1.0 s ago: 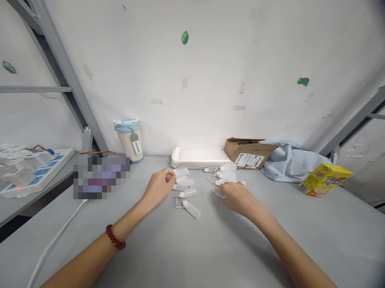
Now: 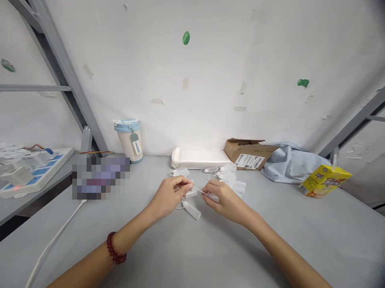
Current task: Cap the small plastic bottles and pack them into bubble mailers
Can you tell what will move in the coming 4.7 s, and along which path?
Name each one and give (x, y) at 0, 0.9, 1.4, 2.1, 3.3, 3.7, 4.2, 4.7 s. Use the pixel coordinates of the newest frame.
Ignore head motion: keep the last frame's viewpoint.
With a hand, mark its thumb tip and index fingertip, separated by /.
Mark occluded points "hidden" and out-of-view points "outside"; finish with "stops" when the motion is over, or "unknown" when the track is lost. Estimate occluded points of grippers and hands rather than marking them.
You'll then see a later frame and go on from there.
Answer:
left hand: (193, 185)/(195, 190) (194, 185)/(197, 189) (195, 185)/(197, 190) (198, 191)/(198, 198) (197, 199)/(196, 203) (199, 202)/(198, 199) (198, 197)/(197, 200) (194, 193)/(194, 197)

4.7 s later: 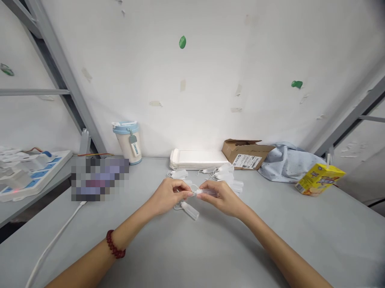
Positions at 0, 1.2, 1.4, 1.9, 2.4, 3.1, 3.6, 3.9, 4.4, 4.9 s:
small translucent plastic bottle: (205, 193) (179, 173) stops
small translucent plastic bottle: hidden (222, 176) (222, 176) (222, 176) (225, 175) (205, 175) (203, 179) (202, 180) stops
left hand: (192, 193)/(191, 198) (174, 176)/(172, 179) (173, 175)/(172, 177) (172, 171)/(171, 177) (173, 171)/(172, 178) (189, 182)/(190, 189) stops
right hand: (198, 196)/(200, 197) (227, 171)/(221, 166) (227, 171)/(221, 165) (230, 172)/(222, 166) (231, 168)/(224, 165) (213, 175)/(207, 172) (211, 177)/(205, 173) (211, 178)/(204, 175) stops

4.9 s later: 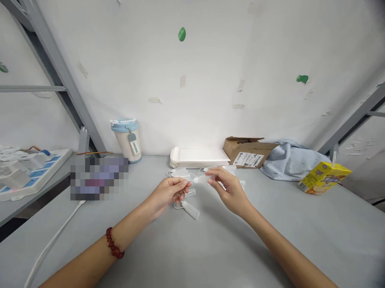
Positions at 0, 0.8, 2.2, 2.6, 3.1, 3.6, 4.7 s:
small translucent plastic bottle: (201, 180) (197, 184) (197, 184) (197, 183) (190, 185) (186, 188) (187, 188)
left hand: (189, 181)/(192, 188) (190, 184)/(189, 193) (189, 183)/(186, 192) (189, 182)/(186, 192) (181, 186)/(177, 192) (180, 187)/(170, 195) (181, 182)/(172, 193)

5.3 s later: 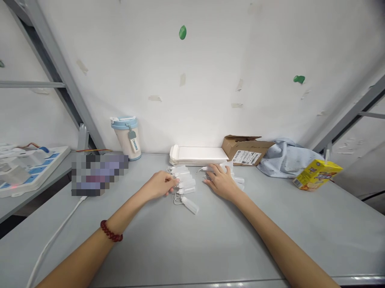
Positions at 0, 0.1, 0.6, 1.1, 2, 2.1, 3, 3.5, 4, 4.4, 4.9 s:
small translucent plastic bottle: (209, 168) (210, 168) (210, 164) (207, 173) (201, 180) (201, 180) (199, 183) stops
left hand: (181, 180)/(174, 190) (181, 180)/(173, 190) (179, 172)/(175, 181) (190, 179)/(190, 180) (191, 178)/(188, 188) (192, 178)/(188, 188) (190, 178)/(188, 188) (192, 181)/(189, 191) (194, 183)/(189, 194) (192, 177)/(189, 191) (193, 179)/(188, 191)
right hand: (205, 179)/(206, 175) (205, 179)/(206, 173) (207, 178)/(206, 168) (210, 177)/(209, 181) (208, 182)/(205, 188) (207, 182)/(205, 188) (205, 185)/(200, 188) (202, 188)/(196, 186) (202, 191)/(197, 189) (201, 189)/(198, 187) (202, 189)/(197, 186)

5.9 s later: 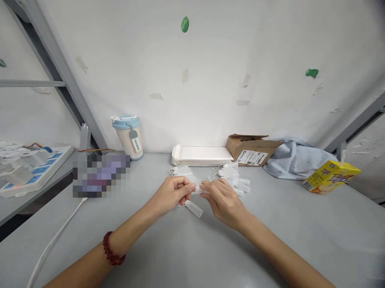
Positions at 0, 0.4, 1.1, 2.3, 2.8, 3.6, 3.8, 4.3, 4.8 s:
small translucent plastic bottle: (200, 190) (202, 183) (192, 196) (196, 201) stops
small translucent plastic bottle: (231, 183) (231, 183) (231, 183) (226, 184) (210, 182) (211, 187) stops
small translucent plastic bottle: (238, 192) hidden hidden hidden (223, 199) (223, 207) stops
left hand: (196, 184)/(192, 195) (192, 184)/(188, 193) (185, 194)/(174, 202) (187, 182)/(176, 194) (193, 184)/(192, 187) (196, 184)/(195, 193) (198, 186)/(195, 195) (197, 185)/(194, 196) (197, 187)/(194, 197)
right hand: (205, 192)/(199, 190) (211, 182)/(208, 179) (231, 186)/(235, 186) (220, 179)/(220, 181) (217, 175)/(214, 182) (211, 176)/(213, 188) (211, 177)/(213, 189) (211, 178)/(214, 190) (209, 179)/(212, 192)

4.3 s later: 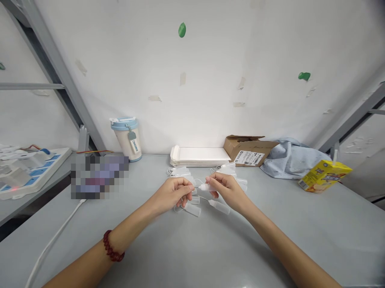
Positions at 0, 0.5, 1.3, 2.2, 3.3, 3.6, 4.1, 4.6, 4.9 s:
right hand: (208, 178)/(211, 190) (206, 179)/(209, 192) (206, 179)/(212, 193) (204, 181)/(206, 194) (207, 178)/(208, 189) (210, 175)/(209, 183) (208, 176)/(204, 185) (207, 179)/(202, 187) (206, 180)/(200, 186)

